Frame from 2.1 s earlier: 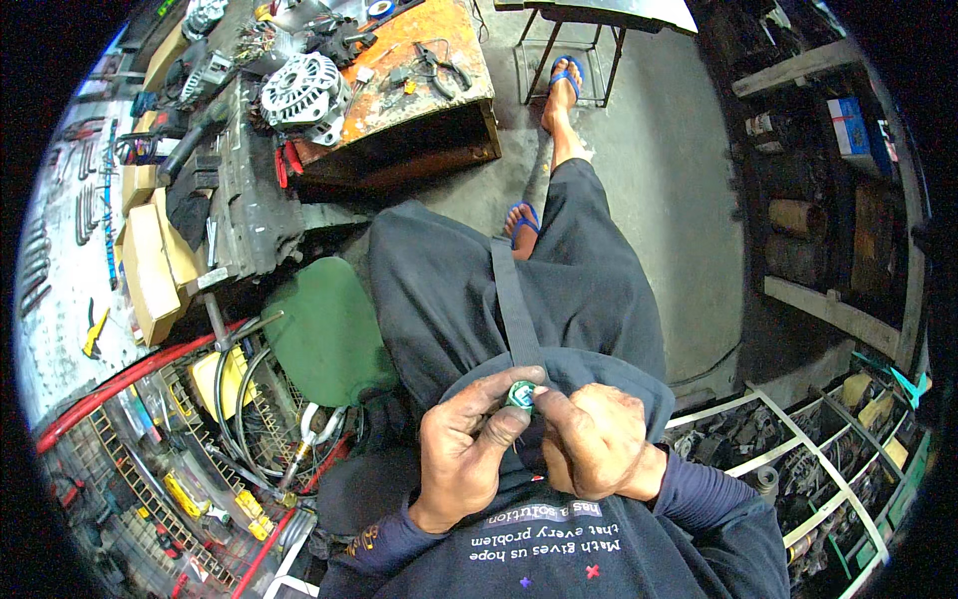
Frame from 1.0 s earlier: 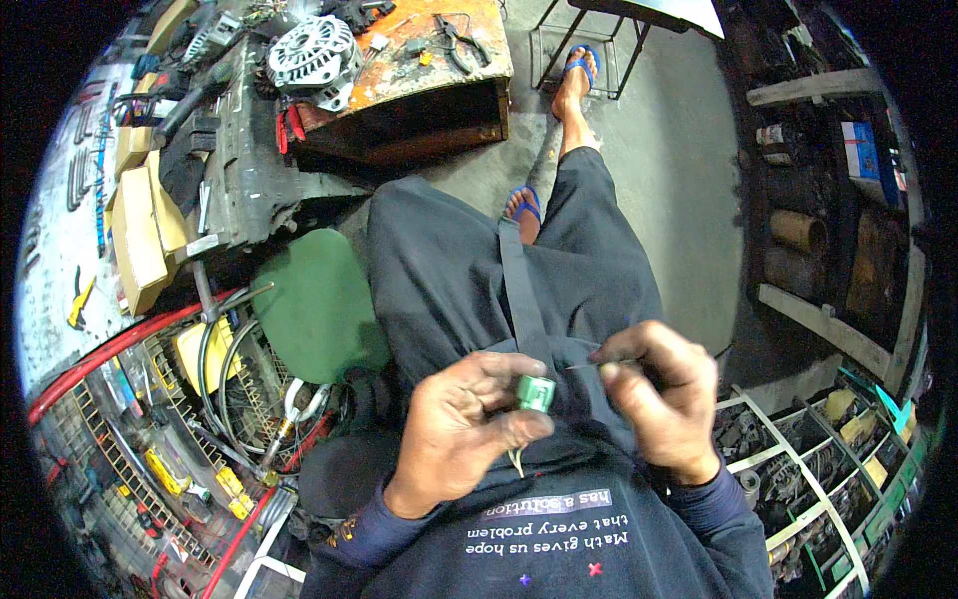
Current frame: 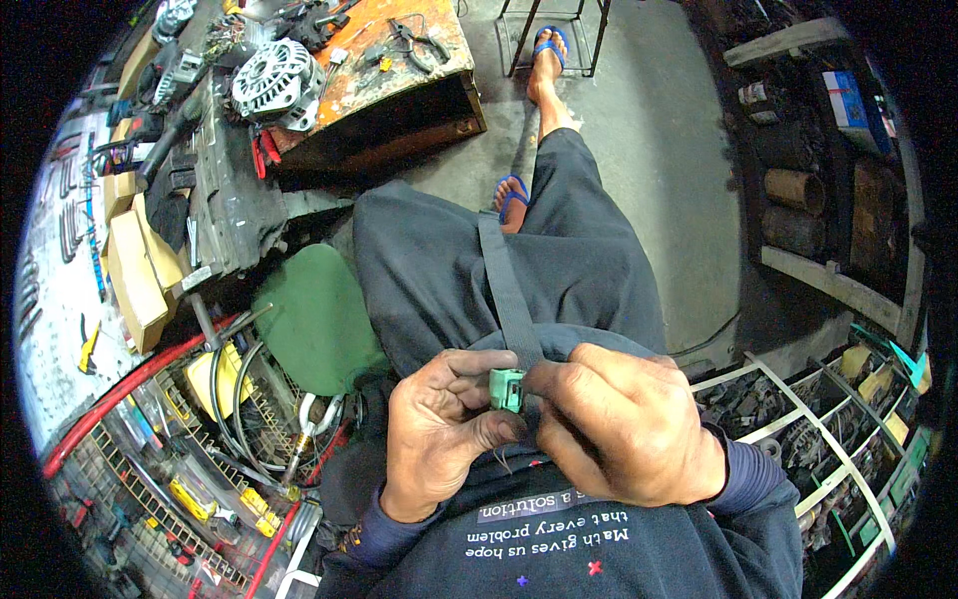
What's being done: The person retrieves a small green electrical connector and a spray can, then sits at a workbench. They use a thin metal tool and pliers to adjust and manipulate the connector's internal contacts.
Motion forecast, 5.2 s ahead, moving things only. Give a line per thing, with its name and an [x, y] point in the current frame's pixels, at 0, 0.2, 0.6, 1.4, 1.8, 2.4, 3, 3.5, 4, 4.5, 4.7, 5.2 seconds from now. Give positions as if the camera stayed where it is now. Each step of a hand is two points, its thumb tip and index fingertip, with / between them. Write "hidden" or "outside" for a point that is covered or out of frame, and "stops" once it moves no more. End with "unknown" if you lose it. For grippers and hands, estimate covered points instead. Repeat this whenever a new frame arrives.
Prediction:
small green electrical connector: [506, 389] [511, 379] [513, 395] [523, 389] [517, 377] [507, 357] [492, 374] stops
left hand: [521, 430]/[505, 357] [510, 411]/[505, 360] [508, 414]/[523, 360] [548, 404]/[522, 358] [540, 392]/[517, 353] [500, 361]/[496, 322] [492, 402]/[493, 339] [499, 398]/[488, 343] [509, 398]/[495, 343] stops
right hand: [552, 413]/[540, 387] [550, 417]/[535, 380] [549, 426]/[542, 400] [571, 375]/[561, 414] [546, 375]/[548, 390] [533, 383]/[557, 388] [523, 423]/[534, 395] [525, 421]/[532, 388] [527, 427]/[532, 394] [518, 416]/[531, 388] [510, 416]/[523, 384] [502, 399]/[525, 381]

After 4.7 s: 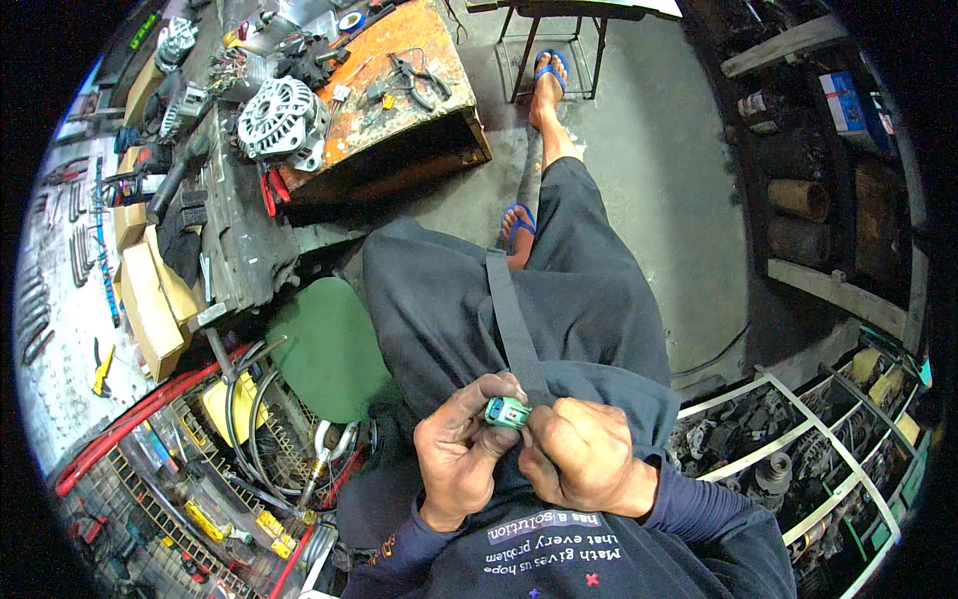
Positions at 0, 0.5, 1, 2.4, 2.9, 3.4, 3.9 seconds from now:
small green electrical connector: [506, 413] [502, 413] [498, 393] [501, 381] [449, 407] [473, 419] [475, 415]
thin metal pick tool: hidden hidden hidden hidden [537, 403] [504, 423] [501, 420]
left hand: [518, 432]/[509, 383] [516, 436]/[503, 384] [520, 405]/[498, 369] [521, 388]/[503, 356] [440, 425]/[461, 374] [470, 448]/[480, 386] [479, 440]/[484, 384]
right hand: [517, 453]/[528, 426] [510, 440]/[530, 424] [523, 395]/[526, 427] [524, 385]/[537, 393] [553, 417]/[556, 406] [514, 445]/[514, 422] [512, 445]/[509, 417]

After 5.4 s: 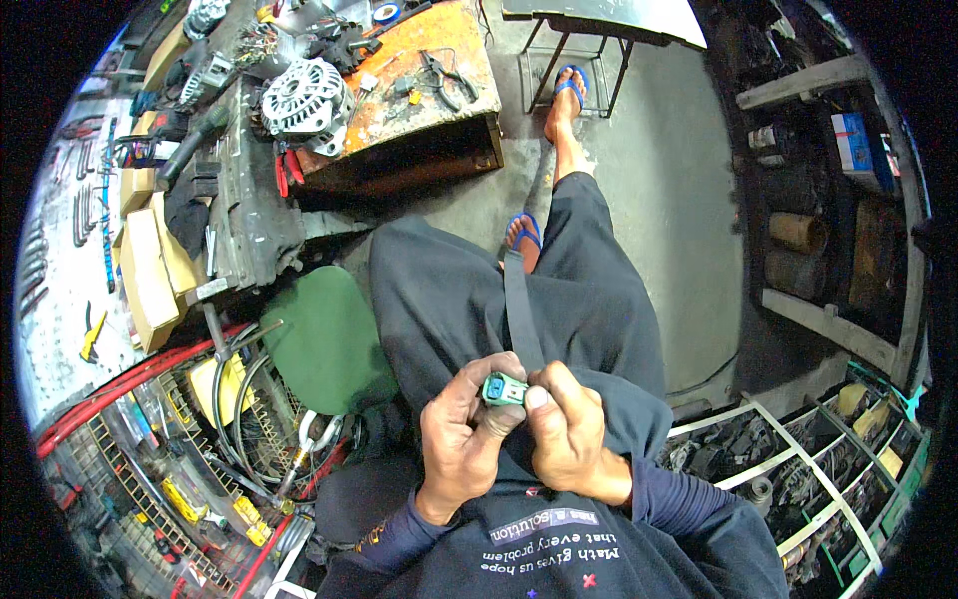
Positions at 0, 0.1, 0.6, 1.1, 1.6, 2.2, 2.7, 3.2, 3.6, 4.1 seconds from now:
small green electrical connector: [504, 391] [501, 380] [510, 386] [455, 362] [464, 382] [480, 388] [475, 400] stops
thin metal pick tool: hidden hidden hidden [578, 350] [509, 401] [504, 410] [500, 416] [498, 418] [494, 421] [504, 417]
left hand: [522, 407]/[513, 367] [525, 396]/[508, 358] [535, 394]/[506, 355] [468, 363]/[431, 333] [492, 384]/[454, 345] [490, 385]/[470, 350] [493, 393]/[468, 362] stops
right hand: [528, 392]/[537, 407] [529, 372]/[535, 401] [538, 364]/[547, 395] [595, 360]/[594, 362] [520, 420]/[520, 394] [518, 428]/[508, 395] [515, 440]/[503, 402] [517, 437]/[504, 408] [512, 443]/[499, 405] [524, 436]/[507, 408]

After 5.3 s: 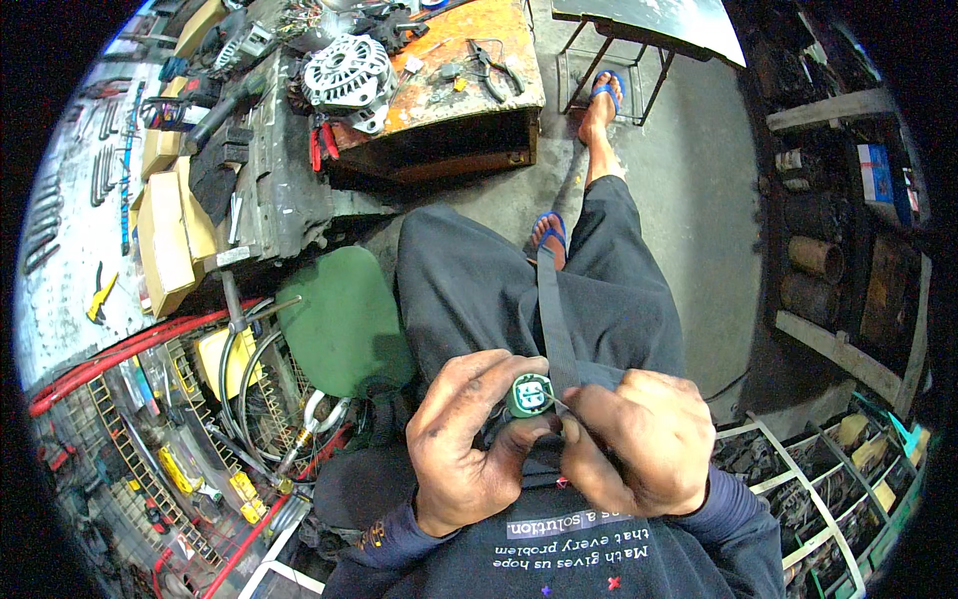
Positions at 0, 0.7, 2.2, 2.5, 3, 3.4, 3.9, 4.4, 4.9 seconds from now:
small green electrical connector: [531, 394] [534, 399] [512, 382] [516, 396] [526, 403] [533, 415] [535, 413] stops
thin metal pick tool: [561, 403] [558, 393] hidden [538, 400] [548, 417] [555, 420] [564, 425] [553, 419] [554, 413]
left hand: [558, 416]/[530, 359] [555, 415]/[539, 364] [510, 398]/[512, 370] [527, 413]/[526, 376] [542, 423]/[537, 377] [552, 440]/[547, 390] [551, 446]/[552, 383] [530, 449]/[546, 374] [532, 442]/[549, 372]
right hand: [567, 428]/[570, 398] [565, 427]/[573, 393] [531, 387]/[543, 366] [548, 418]/[558, 407] [561, 442]/[560, 418] [559, 458]/[557, 425] [578, 451]/[577, 421] [560, 451]/[565, 417] [552, 451]/[577, 433]

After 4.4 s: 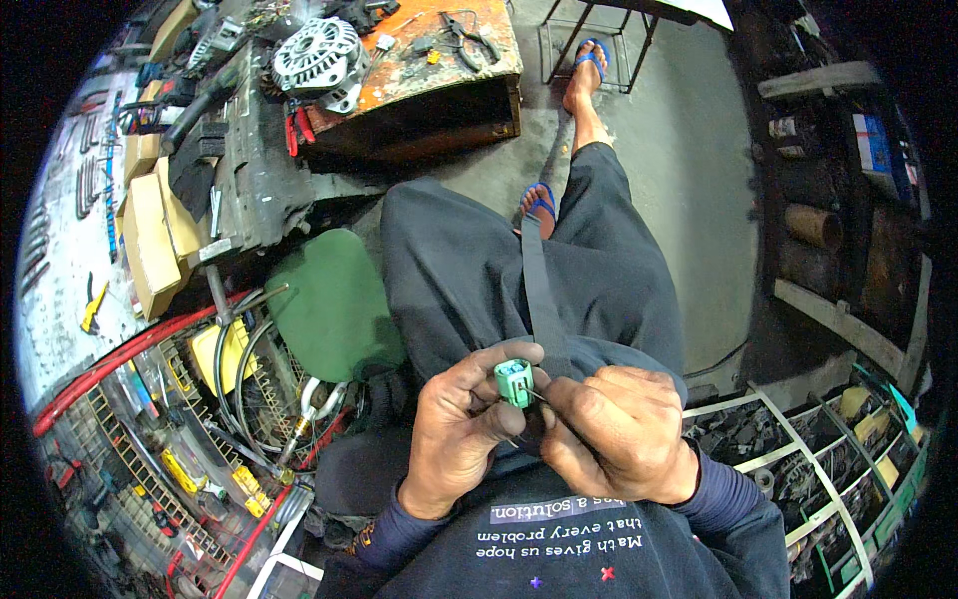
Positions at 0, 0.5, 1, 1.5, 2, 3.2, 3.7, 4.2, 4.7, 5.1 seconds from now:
small green electrical connector: [513, 382] [519, 382] [521, 385] [520, 382] [519, 378] [508, 345] [503, 334] [519, 365] [525, 385] [505, 375]
thin metal pick tool: [537, 395] [538, 389] [551, 388] [546, 387] [539, 388] hidden [528, 363] [533, 420] [593, 402] [635, 388]
left hand: [513, 428]/[530, 347] [514, 421]/[534, 345] [512, 426]/[540, 351] [532, 425]/[532, 351] [528, 397]/[539, 356] [498, 350]/[527, 337] [492, 338]/[516, 307] [524, 384]/[536, 342] [532, 406]/[539, 351] [473, 383]/[526, 342]
right hand: [547, 429]/[550, 393] [538, 430]/[563, 409] [554, 418]/[587, 411] [558, 419]/[565, 395] [548, 418]/[575, 408] [524, 382]/[527, 350] [541, 371]/[549, 343] [541, 444]/[543, 406] [563, 461]/[570, 413] [615, 416]/[619, 401]

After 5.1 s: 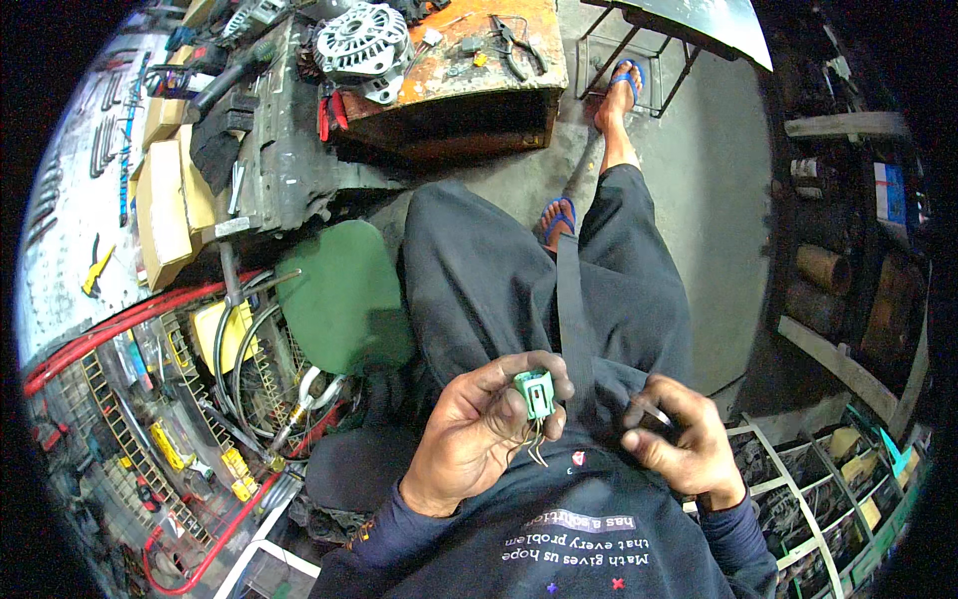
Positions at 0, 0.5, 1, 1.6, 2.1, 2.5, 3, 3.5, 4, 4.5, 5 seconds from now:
small green electrical connector: [534, 394] [535, 400] [543, 400] [547, 405] [548, 408] [550, 405] [540, 400] [535, 422] [531, 417] stops
thin metal pick tool: [651, 415] [582, 401] [583, 410] [578, 406] [573, 409] [573, 409] [574, 410] [571, 424] [564, 412] [563, 416] [573, 411]
left hand: [506, 400]/[556, 363] [506, 407]/[548, 365] [526, 420]/[556, 360] [529, 416]/[561, 374] [532, 416]/[563, 378] [547, 415]/[566, 377] [556, 427]/[545, 361] [552, 440]/[542, 390] [551, 437]/[538, 385] stops
right hand: [630, 440]/[634, 426] [596, 425]/[604, 399] [591, 444]/[598, 409] [610, 469]/[603, 434] [607, 459]/[592, 437] [597, 460]/[605, 443] [581, 441]/[590, 428] [582, 448]/[583, 436] [589, 409]/[559, 431] [579, 438]/[577, 431] [587, 423]/[578, 426]

